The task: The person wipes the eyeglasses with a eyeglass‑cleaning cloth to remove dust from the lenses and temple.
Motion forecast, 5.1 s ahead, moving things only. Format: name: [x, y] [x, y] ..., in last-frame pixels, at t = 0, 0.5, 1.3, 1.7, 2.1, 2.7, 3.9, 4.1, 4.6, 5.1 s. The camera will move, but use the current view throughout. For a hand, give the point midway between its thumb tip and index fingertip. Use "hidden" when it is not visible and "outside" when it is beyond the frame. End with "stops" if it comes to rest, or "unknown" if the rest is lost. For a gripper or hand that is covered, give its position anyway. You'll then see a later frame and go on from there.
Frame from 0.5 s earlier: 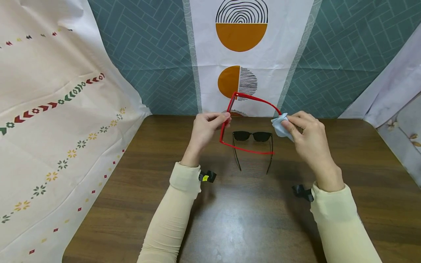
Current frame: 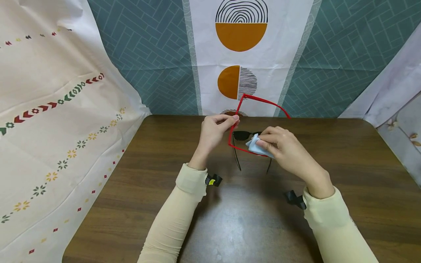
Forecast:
red-framed sunglasses: [236, 117] [240, 117] [229, 113] [221, 111] [217, 109] [221, 112] [218, 110] stops
light blue cleaning cloth: [259, 146] [241, 148] [245, 142] [251, 140] [261, 138] [268, 140] [249, 142] [253, 141] [261, 140] [265, 138]
left hand: [237, 119] [240, 118] [230, 115] [222, 112] [218, 110] [222, 112] [218, 111] stops
right hand: [254, 145] [239, 148] [244, 144] [250, 142] [260, 141] [264, 138] [248, 142] [252, 140] [260, 139] [265, 138]

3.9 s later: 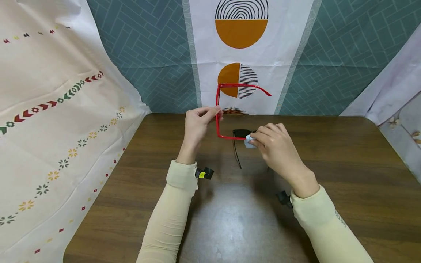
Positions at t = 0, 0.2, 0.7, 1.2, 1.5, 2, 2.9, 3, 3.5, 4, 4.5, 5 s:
red-framed sunglasses: [218, 109] [217, 109] [216, 108] [217, 108] [216, 108] [222, 116] [217, 115] [218, 115] [232, 123] [244, 129] [247, 130] [248, 132]
light blue cleaning cloth: [249, 141] [254, 140] [261, 138] [265, 137] [268, 136] [265, 142] [275, 137] [277, 133] [266, 140] [259, 136] [257, 127] [259, 120]
left hand: [218, 110] [218, 109] [216, 109] [217, 109] [216, 109] [220, 115] [215, 115] [215, 116] [229, 123] [242, 129] [244, 130] [246, 132]
right hand: [248, 140] [253, 139] [260, 137] [265, 137] [268, 136] [264, 140] [272, 134] [274, 130] [263, 132] [263, 127] [255, 127] [261, 123]

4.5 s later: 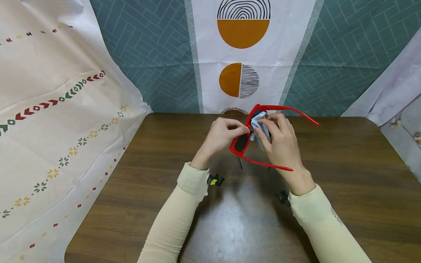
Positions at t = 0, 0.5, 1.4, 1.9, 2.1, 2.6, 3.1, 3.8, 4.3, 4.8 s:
red-framed sunglasses: [249, 130] [250, 132] [252, 132] [255, 134] [256, 134] [253, 131] [255, 133] [254, 131] [253, 127] [255, 133]
light blue cleaning cloth: [259, 127] [261, 120] [266, 121] [268, 122] [266, 120] [262, 123] [269, 121] [266, 122] [263, 123] [269, 123]
left hand: [246, 130] [248, 132] [250, 133] [254, 136] [254, 136] [252, 132] [254, 135] [252, 133] [250, 129] [254, 134]
right hand: [257, 127] [262, 123] [266, 120] [267, 120] [265, 122] [261, 124] [269, 120] [265, 121] [264, 123] [269, 120]

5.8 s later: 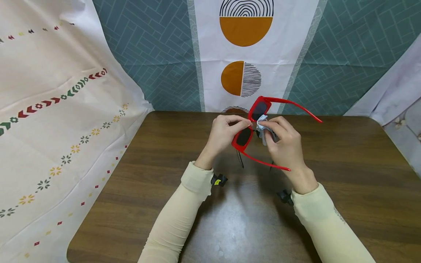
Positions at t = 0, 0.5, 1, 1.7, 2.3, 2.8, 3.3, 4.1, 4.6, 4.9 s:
red-framed sunglasses: [251, 122] [246, 117] [246, 117] [246, 116] [244, 114] [248, 116] [246, 115] stops
light blue cleaning cloth: [262, 126] [247, 131] [245, 132] [241, 137] [244, 137] [247, 133] [248, 132] [244, 139] [243, 140] [247, 139]
left hand: [249, 122] [245, 117] [245, 116] [245, 115] [243, 113] [247, 115] [244, 114] stops
right hand: [261, 126] [247, 133] [246, 133] [239, 141] [244, 139] [247, 134] [247, 135] [245, 140] [243, 143] [247, 142]

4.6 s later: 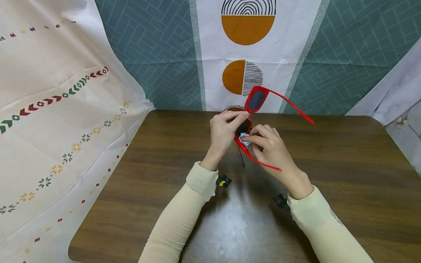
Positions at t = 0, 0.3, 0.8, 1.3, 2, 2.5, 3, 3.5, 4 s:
red-framed sunglasses: [247, 113] [246, 112] [239, 109] [235, 110] [229, 111] [225, 112] [217, 111] [211, 116] [210, 123]
light blue cleaning cloth: [245, 140] [248, 138] [253, 137] [254, 141] [258, 154] [261, 159] [257, 173] [244, 188] [230, 201]
left hand: [245, 112] [244, 111] [237, 108] [233, 109] [227, 111] [224, 111] [216, 112] [209, 119] [209, 125]
right hand: [245, 142] [249, 141] [254, 138] [252, 139] [256, 144] [256, 150] [253, 162] [238, 178] [227, 189]

